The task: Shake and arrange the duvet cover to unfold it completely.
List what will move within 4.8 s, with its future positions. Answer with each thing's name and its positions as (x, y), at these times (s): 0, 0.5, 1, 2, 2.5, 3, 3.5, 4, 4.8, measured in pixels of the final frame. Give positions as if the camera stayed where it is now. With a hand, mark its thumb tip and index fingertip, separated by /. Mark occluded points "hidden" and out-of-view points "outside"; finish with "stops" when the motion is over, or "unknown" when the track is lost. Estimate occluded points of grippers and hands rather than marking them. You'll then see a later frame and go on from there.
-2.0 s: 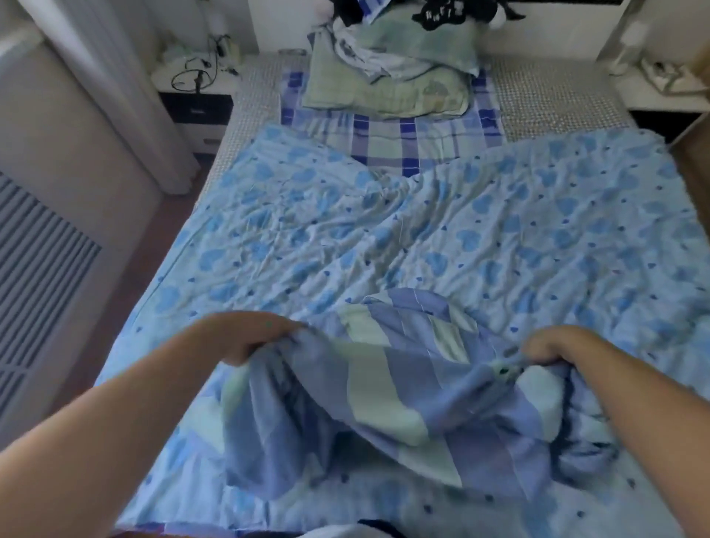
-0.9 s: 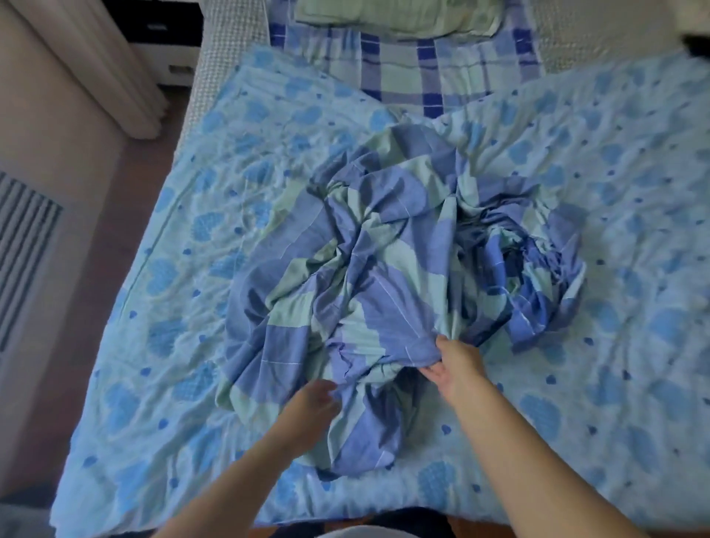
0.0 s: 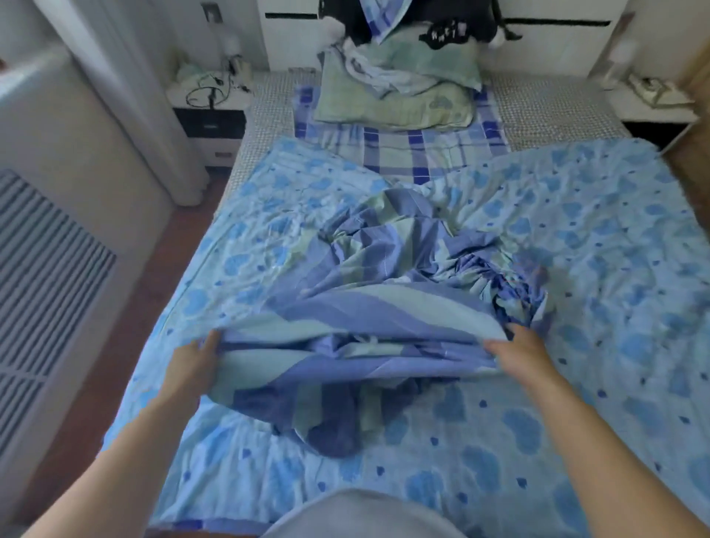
blue and green striped duvet cover: (377, 316) (400, 318) (394, 322) (363, 319) (375, 308) (414, 328) (415, 325) (427, 314) (494, 312)
left hand: (217, 334)/(222, 351) (389, 422)/(390, 397) (260, 386)/(290, 381) (233, 414)/(225, 396) (349, 430)/(349, 407) (352, 379)/(338, 336) (370, 357)/(364, 324) (449, 366)/(452, 334) (502, 160)/(492, 154)
right hand: (486, 345)/(488, 333) (395, 388)/(381, 372) (407, 355)/(409, 302) (428, 396)/(424, 392) (453, 328)/(450, 329) outside (613, 387)/(629, 366) (604, 405)/(594, 406) outside

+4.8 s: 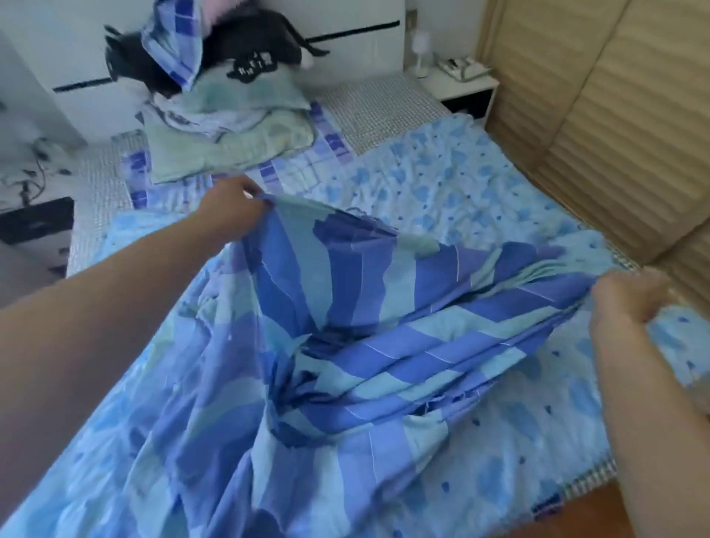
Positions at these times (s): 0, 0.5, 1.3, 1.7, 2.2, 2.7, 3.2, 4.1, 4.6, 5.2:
blue and green striped duvet cover: (322, 355) (307, 367) (301, 366) (284, 379) (230, 413) (264, 434) (267, 414) (215, 448) (284, 410) (163, 489)
left hand: (269, 202)/(262, 197) (310, 465)/(323, 436) outside outside outside outside outside outside/(178, 514) outside outside
right hand: (614, 277)/(633, 278) (393, 379)/(392, 372) outside (271, 537)/(274, 523) (343, 472)/(312, 469) outside (263, 525)/outside outside outside (218, 519)/(223, 514)

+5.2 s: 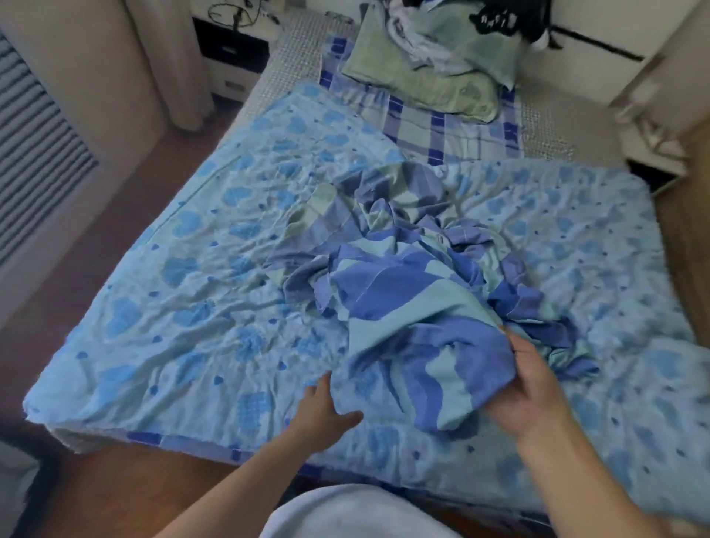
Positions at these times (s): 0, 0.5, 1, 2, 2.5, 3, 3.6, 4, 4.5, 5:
blue and green striped duvet cover: (416, 288) (425, 286) (502, 192) (364, 294) (376, 301) (381, 295) (400, 309) (435, 300) (373, 229) (278, 264)
left hand: (362, 411)/(328, 372) (362, 302)/(375, 287) unknown
right hand: (472, 327)/(440, 332) (598, 284)/(585, 287) (660, 100)/(675, 74) (365, 335)/(364, 323) (415, 479)/(410, 472) (351, 365)/(356, 371) (649, 332)/(614, 323) (613, 192)/(595, 206) (452, 125)/(464, 70) (317, 248)/(322, 231)

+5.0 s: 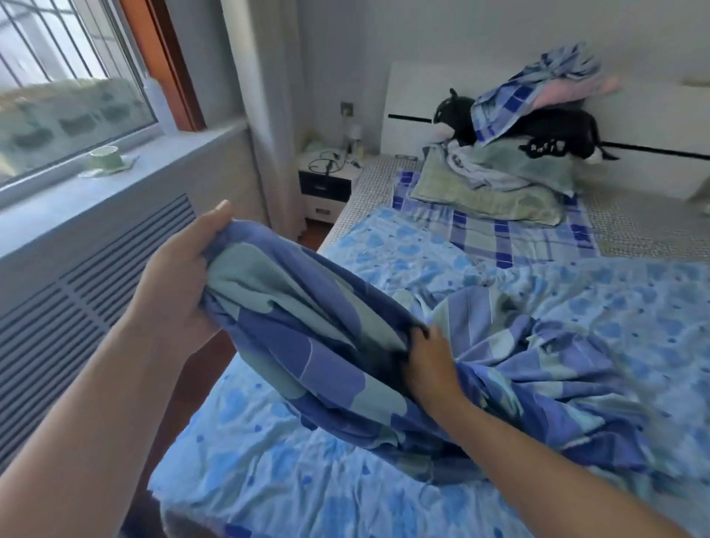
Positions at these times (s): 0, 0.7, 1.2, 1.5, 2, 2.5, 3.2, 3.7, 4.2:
blue and green striped duvet cover: (388, 366) (387, 357) (490, 303) (523, 289) (686, 509) outside outside (671, 495) outside
left hand: (233, 205)/(273, 236) (191, 195)/(252, 226) (287, 186)/(299, 218) (327, 107)/(319, 153) outside/(702, 378) outside outside outside (650, 285)/(702, 317)
right hand: (410, 351)/(414, 336) (433, 357)/(430, 348) outside outside outside outside outside outside/(599, 526) outside

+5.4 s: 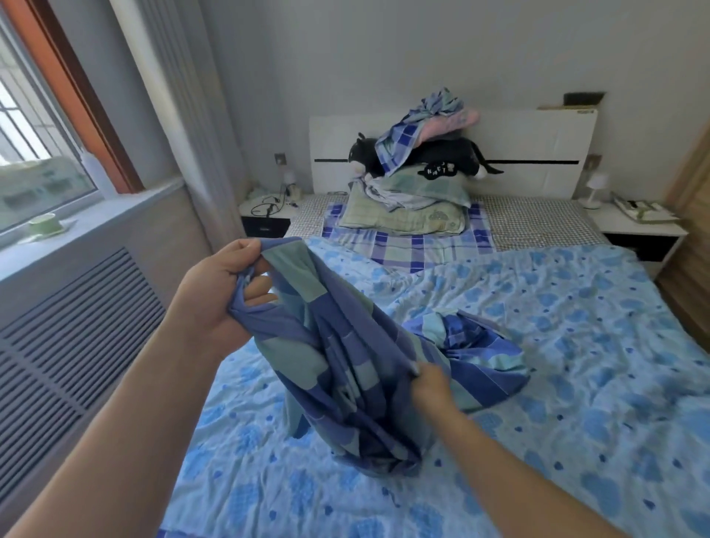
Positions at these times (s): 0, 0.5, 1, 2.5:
blue and green striped duvet cover: (372, 366) (371, 298) (357, 372) (449, 431)
left hand: (259, 245)/(283, 245) (180, 200)/(177, 197) (204, 291)/(211, 296) (425, 391)/(413, 359)
right hand: (415, 375)/(405, 381) (444, 201)/(458, 193) (545, 332)/(544, 337) (502, 341)/(475, 342)

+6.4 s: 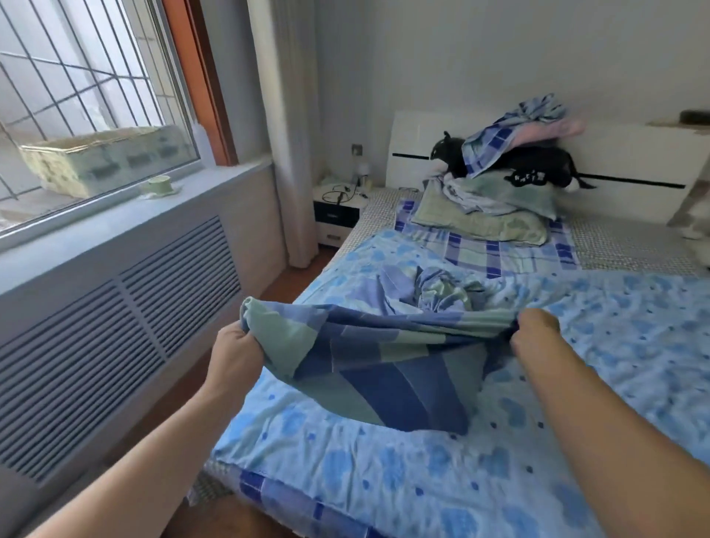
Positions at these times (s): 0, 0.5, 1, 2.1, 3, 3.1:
blue and green striped duvet cover: (388, 349) (455, 339) (402, 317) (364, 300) stops
light blue heart-patterned duvet: (499, 394) (499, 394) (499, 394) (391, 260) (349, 257) (343, 256)
left hand: (264, 332)/(277, 330) (357, 305)/(363, 310) (342, 243)/(346, 241) (369, 300)/(363, 288) (342, 291)/(343, 285) (344, 290)/(344, 284)
right hand: (520, 310)/(511, 312) (591, 304)/(593, 312) (447, 277)/(448, 280) (409, 240)/(408, 231) (357, 252)/(368, 256) (363, 253)/(368, 252)

